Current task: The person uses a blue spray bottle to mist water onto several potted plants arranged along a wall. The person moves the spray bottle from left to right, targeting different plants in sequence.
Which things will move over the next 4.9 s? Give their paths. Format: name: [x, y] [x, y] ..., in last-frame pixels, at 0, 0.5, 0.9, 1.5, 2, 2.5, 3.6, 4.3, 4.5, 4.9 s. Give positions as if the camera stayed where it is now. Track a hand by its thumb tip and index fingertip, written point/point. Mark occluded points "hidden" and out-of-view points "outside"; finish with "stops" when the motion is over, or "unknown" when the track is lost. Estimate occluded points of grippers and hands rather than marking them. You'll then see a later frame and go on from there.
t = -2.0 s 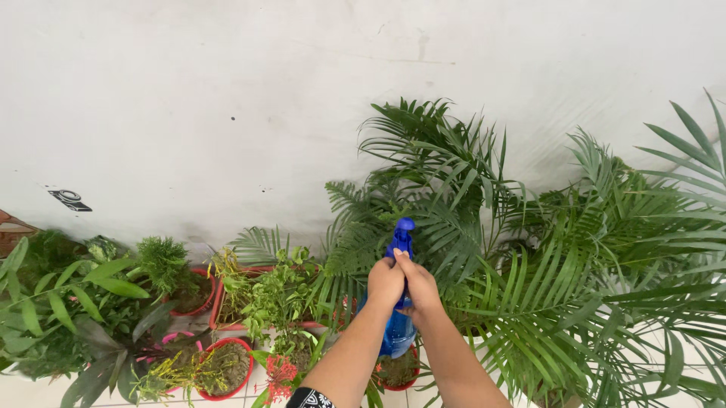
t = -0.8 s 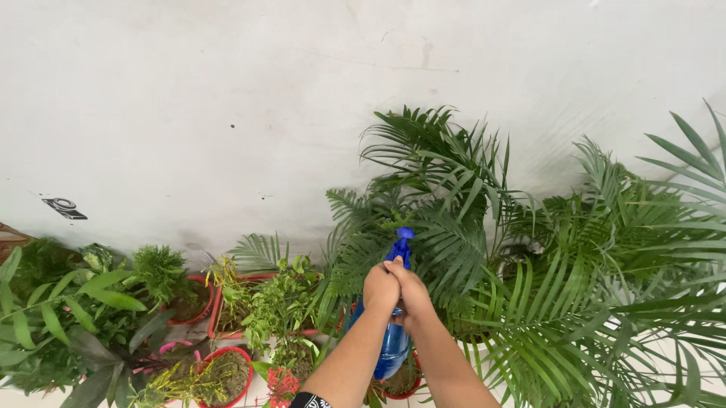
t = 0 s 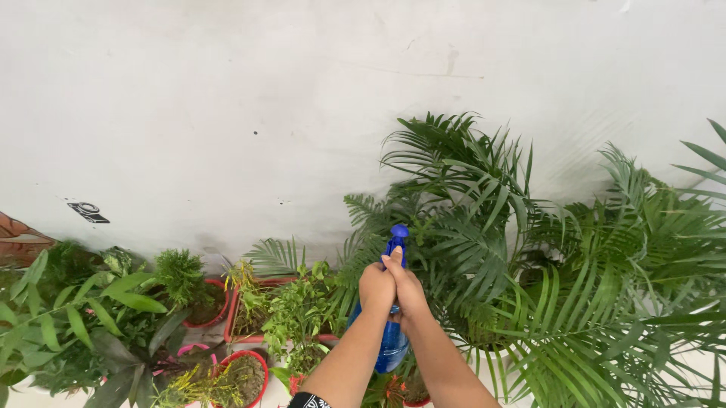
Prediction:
blue spray bottle: [383, 314] [356, 322] [342, 320] [354, 328] [371, 331] [419, 341] [452, 356] [442, 353] [428, 353] [409, 350]
left hand: [397, 251]/[393, 275] [375, 258]/[370, 280] [376, 267]/[368, 283] [384, 267]/[378, 287] [405, 270]/[397, 284] [448, 276]/[439, 291] [464, 293]/[460, 311] [452, 292]/[451, 310] [446, 288]/[441, 311] [429, 287]/[421, 310]
right hand: [387, 259]/[382, 272] [362, 266]/[358, 279] [364, 271]/[357, 282] [371, 274]/[365, 285] [395, 276]/[391, 285] [438, 282]/[429, 288] [460, 302]/[450, 305] [444, 299]/[437, 305] [439, 296]/[427, 304] [421, 294]/[410, 302]

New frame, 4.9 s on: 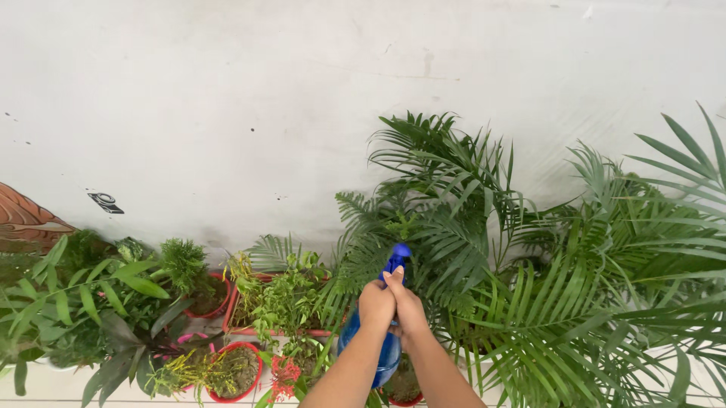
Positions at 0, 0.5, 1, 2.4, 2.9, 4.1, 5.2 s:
blue spray bottle: [377, 329] [366, 323] [316, 318] [333, 268] [325, 268] [332, 278] [423, 315]
left hand: [398, 271]/[393, 294] [383, 266]/[380, 284] [348, 263]/[346, 282] [383, 224]/[375, 239] [369, 220]/[361, 237] [370, 216]/[363, 237] [443, 252]/[441, 271]
right hand: [388, 275]/[381, 286] [373, 271]/[370, 283] [334, 267]/[333, 281] [372, 223]/[363, 234] [357, 221]/[350, 234] [356, 215]/[351, 233] [430, 256]/[425, 270]

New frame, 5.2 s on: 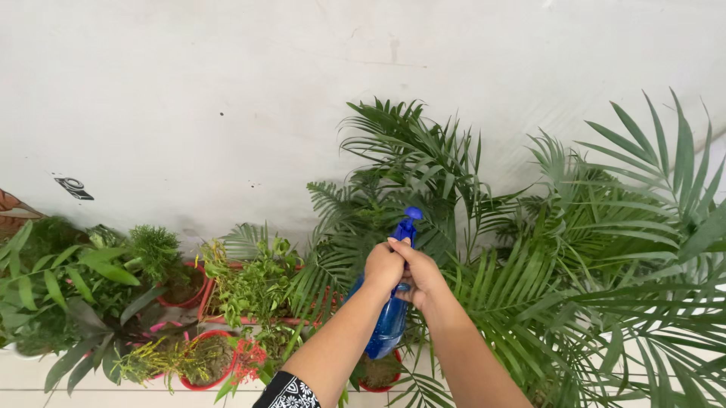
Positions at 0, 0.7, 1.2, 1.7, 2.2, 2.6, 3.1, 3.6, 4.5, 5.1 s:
blue spray bottle: [386, 297] [391, 306] [375, 307] [366, 310] [357, 312] [350, 312] [348, 311] [359, 319] [383, 322] [371, 318]
left hand: [407, 237]/[406, 255] [409, 252]/[411, 272] [394, 257]/[396, 273] [386, 262]/[386, 278] [375, 268]/[377, 282] [373, 266]/[370, 288] [371, 266]/[369, 288] [383, 274]/[379, 296] [414, 284]/[407, 298] [396, 277]/[389, 297]
right hand: [393, 240]/[391, 255] [400, 255]/[394, 268] [383, 258]/[382, 266] [374, 262]/[374, 272] [362, 267]/[367, 277] [360, 265]/[363, 280] [359, 265]/[366, 278] [371, 274]/[375, 285] [401, 283]/[401, 291] [382, 277]/[387, 288]

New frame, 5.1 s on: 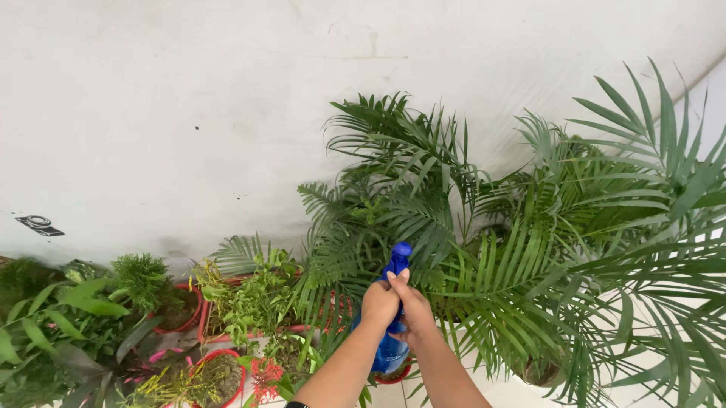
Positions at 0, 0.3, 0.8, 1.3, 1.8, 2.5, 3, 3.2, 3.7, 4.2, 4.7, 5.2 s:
blue spray bottle: [386, 320] [387, 327] [399, 335] [432, 347] [447, 358] [428, 351] [411, 350] [406, 347] [387, 343] [367, 343] [349, 348] [349, 346]
left hand: [405, 274]/[399, 294] [404, 281]/[401, 297] [420, 287]/[415, 303] [449, 295]/[441, 311] [455, 302]/[450, 319] [440, 301]/[432, 314] [425, 299]/[416, 312] [419, 296]/[413, 321] [402, 294]/[396, 312] [379, 294]/[377, 312] [360, 294]/[359, 310] [362, 292]/[362, 307]
right hand: [392, 276]/[395, 286] [392, 283]/[394, 293] [407, 289]/[407, 299] [439, 301]/[434, 306] [451, 311]/[444, 315] [433, 308]/[428, 311] [416, 306]/[412, 311] [411, 302]/[408, 309] [392, 301]/[390, 306] [367, 301]/[369, 307] [348, 300]/[350, 308] [350, 299]/[354, 304]

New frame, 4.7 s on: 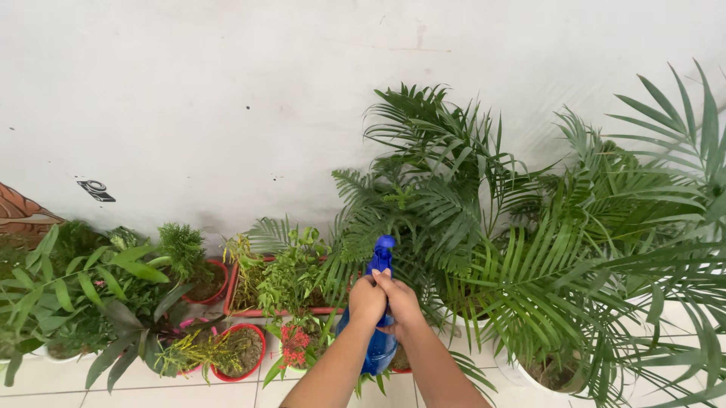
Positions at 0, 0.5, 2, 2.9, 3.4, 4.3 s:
blue spray bottle: [372, 316] [372, 315] [427, 328] [433, 292] [419, 296] [424, 278]
left hand: [387, 268]/[383, 284] [389, 265]/[386, 282] [442, 279]/[434, 298] [431, 233]/[428, 261] [421, 234]/[421, 259] [432, 226]/[427, 245]
right hand: [377, 271]/[375, 281] [377, 270]/[379, 278] [434, 280]/[430, 291] [437, 241]/[429, 255] [427, 242]/[420, 260] [431, 234]/[424, 240]

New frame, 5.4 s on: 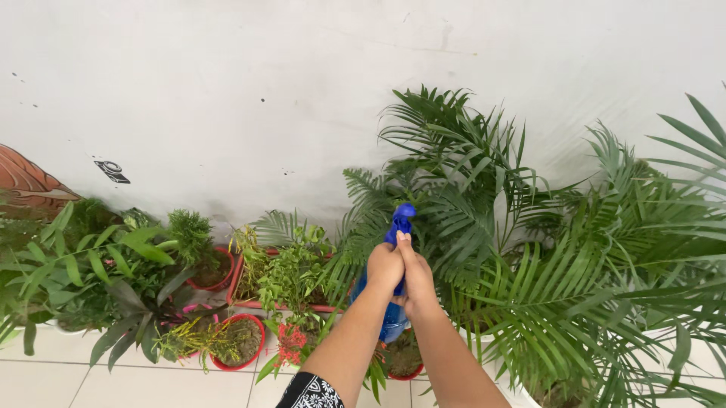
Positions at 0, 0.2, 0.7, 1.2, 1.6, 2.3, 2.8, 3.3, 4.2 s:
blue spray bottle: [387, 286] [386, 279] [396, 259] [415, 256] [412, 256] [404, 259] [422, 254] [422, 251] [394, 259]
left hand: [405, 236]/[401, 257] [407, 229]/[402, 248] [417, 209]/[412, 228] [426, 197]/[421, 219] [414, 198]/[411, 224] [406, 199]/[404, 218] [432, 200]/[425, 219] [430, 195]/[423, 217] [402, 196]/[399, 227]
right hand: [402, 236]/[389, 250] [398, 230]/[393, 241] [409, 210]/[403, 218] [421, 199]/[409, 212] [411, 198]/[400, 217] [401, 200]/[397, 219] [431, 195]/[421, 207] [428, 193]/[419, 203] [396, 201]/[389, 214]

